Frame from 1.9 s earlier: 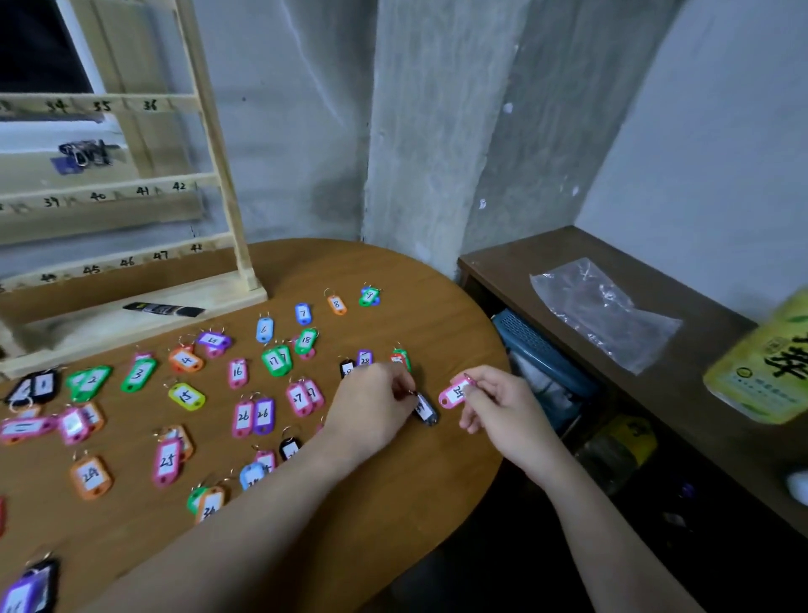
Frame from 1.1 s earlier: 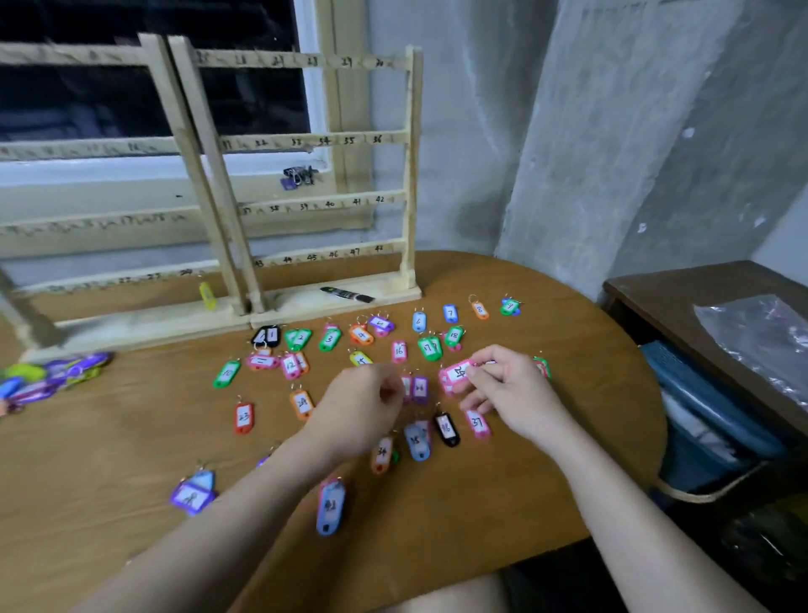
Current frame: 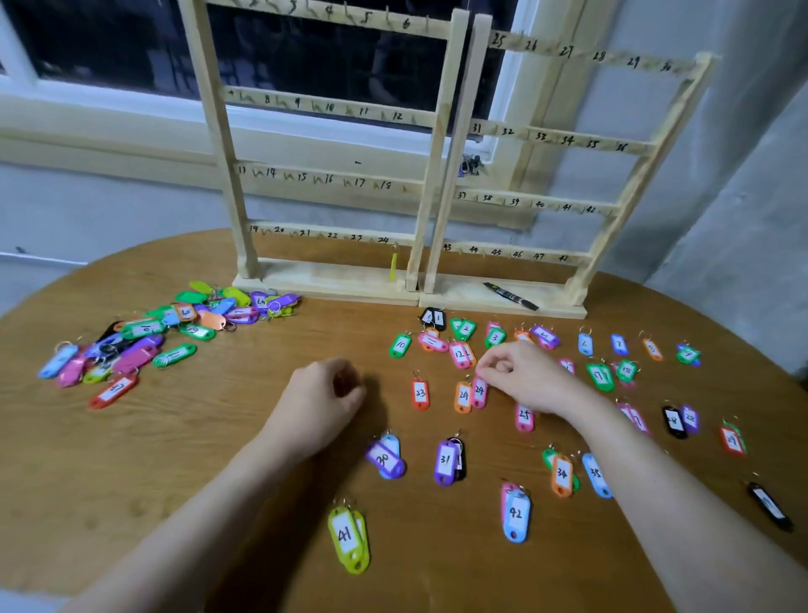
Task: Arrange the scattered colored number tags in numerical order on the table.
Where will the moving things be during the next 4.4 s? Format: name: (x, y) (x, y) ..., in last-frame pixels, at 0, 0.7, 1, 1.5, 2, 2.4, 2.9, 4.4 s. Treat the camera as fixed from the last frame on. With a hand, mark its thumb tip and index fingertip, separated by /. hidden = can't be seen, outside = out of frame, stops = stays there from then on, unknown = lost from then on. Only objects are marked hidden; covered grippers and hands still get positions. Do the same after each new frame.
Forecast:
purple tag numbered 32: (284, 302) (284, 302) (284, 302) (288, 301) (301, 288) (301, 288) (304, 288) (379, 312)
yellow tag numbered 48: hidden hidden hidden hidden (277, 301) (277, 301) (277, 301) (304, 312)
left hand: (360, 388)/(359, 391) (250, 332)/(250, 335) (267, 309)/(265, 302) (279, 311)/(269, 300) (269, 305)/(266, 314) (284, 318)/(276, 304) (274, 317)/(275, 318) (297, 303)/(295, 299)
right hand: (477, 366)/(476, 376) (318, 317)/(310, 309) (288, 305)/(277, 288) (292, 296)/(294, 300) (309, 284)/(306, 293) (314, 284)/(303, 289) (317, 284)/(306, 286) (394, 315)/(382, 322)

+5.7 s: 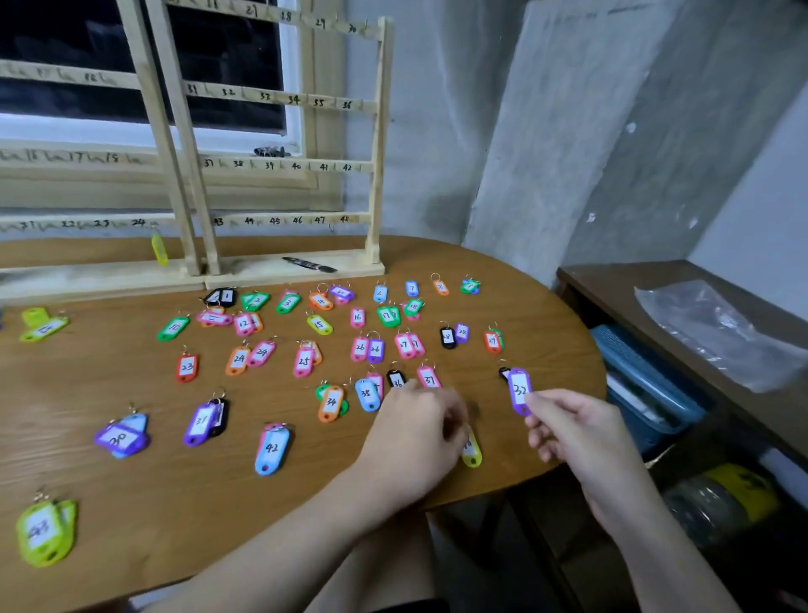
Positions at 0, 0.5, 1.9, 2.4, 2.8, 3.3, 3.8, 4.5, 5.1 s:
purple tag numbered 32: (520, 391) (453, 362) (245, 399) (239, 411) stops
yellow tag numbered 15: (45, 329) (45, 329) (45, 329) (45, 329) (45, 329) (45, 329) (69, 323) (61, 313) (68, 314)
left hand: (468, 422)/(467, 419) (355, 377)/(361, 373) (132, 370)/(135, 371) (112, 365)/(111, 368) (36, 359)/(38, 358) outside (29, 315)/(42, 293) (39, 323)/(42, 319) (7, 317)/(24, 324)
right hand: (525, 401)/(516, 405) (455, 371)/(451, 378) (251, 395)/(252, 392) (255, 377)/(253, 382) (150, 347)/(150, 350) (59, 322)/(61, 314) (72, 301)/(71, 311) (76, 292)/(67, 298) (78, 296)/(75, 299)

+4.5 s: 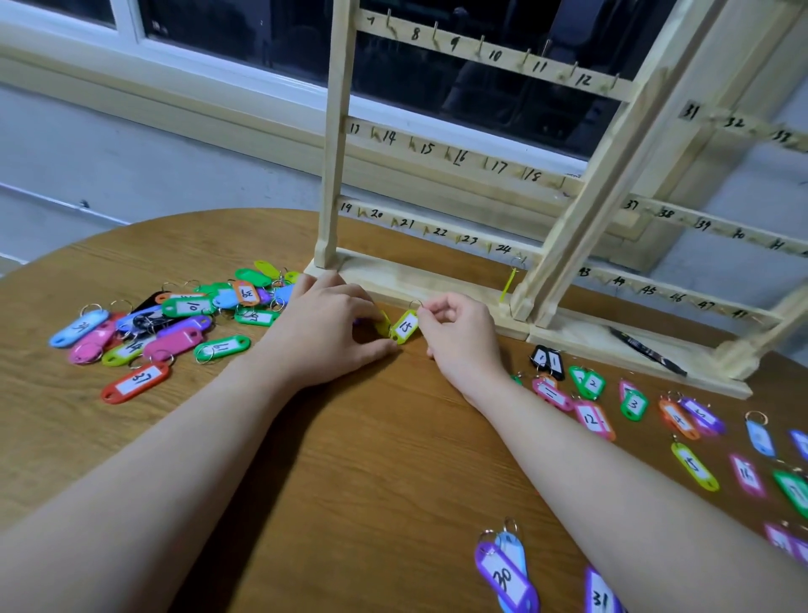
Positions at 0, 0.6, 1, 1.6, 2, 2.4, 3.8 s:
yellow tag numbered 15: (405, 326) (407, 328) (408, 329) (404, 329) (404, 330) (402, 334) outside
yellow tag numbered 48: (383, 325) (380, 329) (387, 329) (378, 320) (371, 314) (390, 307) outside
left hand: (401, 340)/(385, 324) (369, 318)/(374, 327) (398, 339)/(386, 337) (392, 324)/(388, 331) (364, 283)/(365, 296) (368, 286)/(368, 303) outside
right hand: (422, 308)/(419, 314) (421, 311)/(419, 313) (415, 315)/(418, 314) (411, 314)/(414, 314) (411, 313)/(415, 313) (409, 317)/(410, 308) outside

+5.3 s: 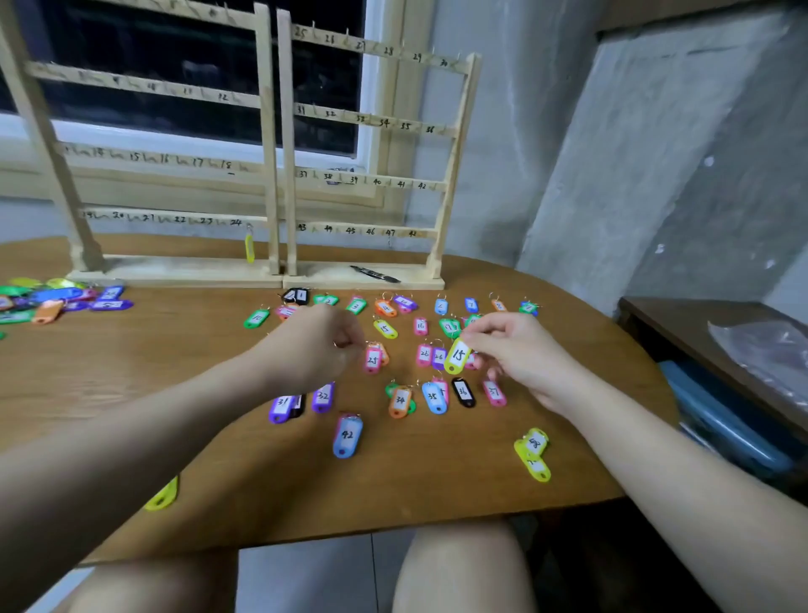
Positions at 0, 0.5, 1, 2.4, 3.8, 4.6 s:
yellow tag numbered 15: (458, 354) (416, 339) (391, 321) (385, 329) stops
purple tag numbered 8: (78, 305) (78, 305) (78, 305) (52, 294) (55, 269) (72, 269)
purple tag numbered 47: (111, 305) (111, 305) (111, 305) (85, 293) (100, 270) (136, 257)
left hand: (351, 348)/(358, 356) (329, 339)/(332, 345) (318, 319)/(322, 327) (66, 298)/(68, 296) (43, 261)/(61, 270) (69, 273)/(78, 261)
right hand: (462, 338)/(462, 339) (424, 322)/(422, 324) (394, 304)/(393, 310) (107, 300)/(116, 293) (132, 277)/(131, 282) (173, 271)/(167, 275)

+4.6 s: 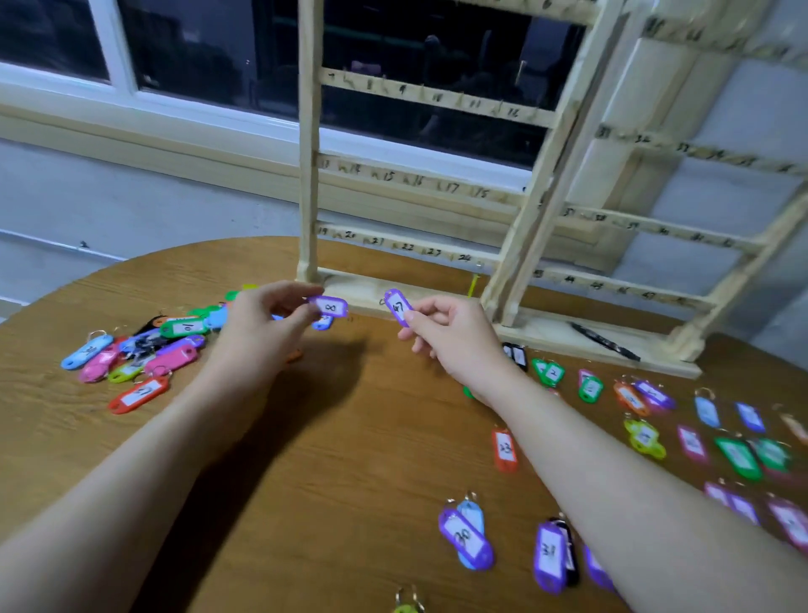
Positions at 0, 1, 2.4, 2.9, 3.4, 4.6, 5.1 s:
purple tag numbered 8: (328, 306) outside outside stops
purple tag numbered 47: (399, 307) outside outside outside hidden hidden hidden
orange tag numbered 21: (294, 355) (294, 355) (294, 355) (294, 355) (294, 355) (306, 339) (309, 350)
left hand: (318, 305)/(328, 293) (803, 413)/(793, 431) (773, 452)/(760, 465) (732, 525)/(716, 539) (490, 443)/(484, 450) (321, 344)/(316, 334) (272, 314)/(276, 336)
right hand: (411, 315)/(404, 319) outside outside outside outside (315, 313)/(331, 312) (337, 315)/(328, 320)

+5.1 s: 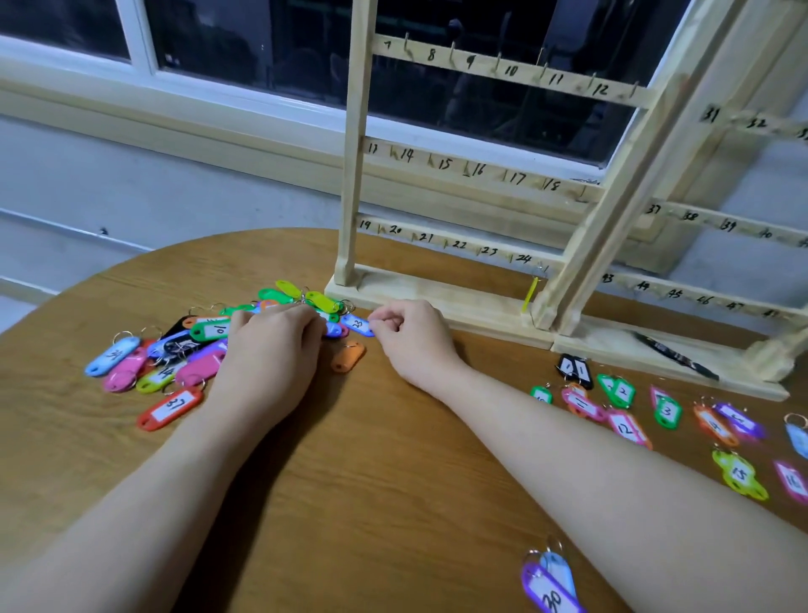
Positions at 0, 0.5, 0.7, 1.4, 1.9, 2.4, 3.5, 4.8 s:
orange tag numbered 21: (347, 358) (354, 348) (343, 335) (343, 319) (429, 355) (709, 412) (643, 460) (499, 448)
blue tag numbered 23: (357, 325) (363, 323) (365, 308) (383, 306) (622, 367) outside outside (586, 483)
left hand: (307, 317)/(311, 341) (357, 345)/(341, 355) (323, 320)/(317, 349) (334, 328)/(336, 349) (431, 369)/(425, 378) (702, 395)/(698, 403) (647, 434)/(642, 439) (463, 397)/(460, 398)
right hand: (375, 318)/(365, 323) (370, 323)/(368, 322) (373, 314)/(373, 317) (390, 317)/(384, 322) (612, 381)/(614, 399) outside outside (584, 437)/(596, 463)

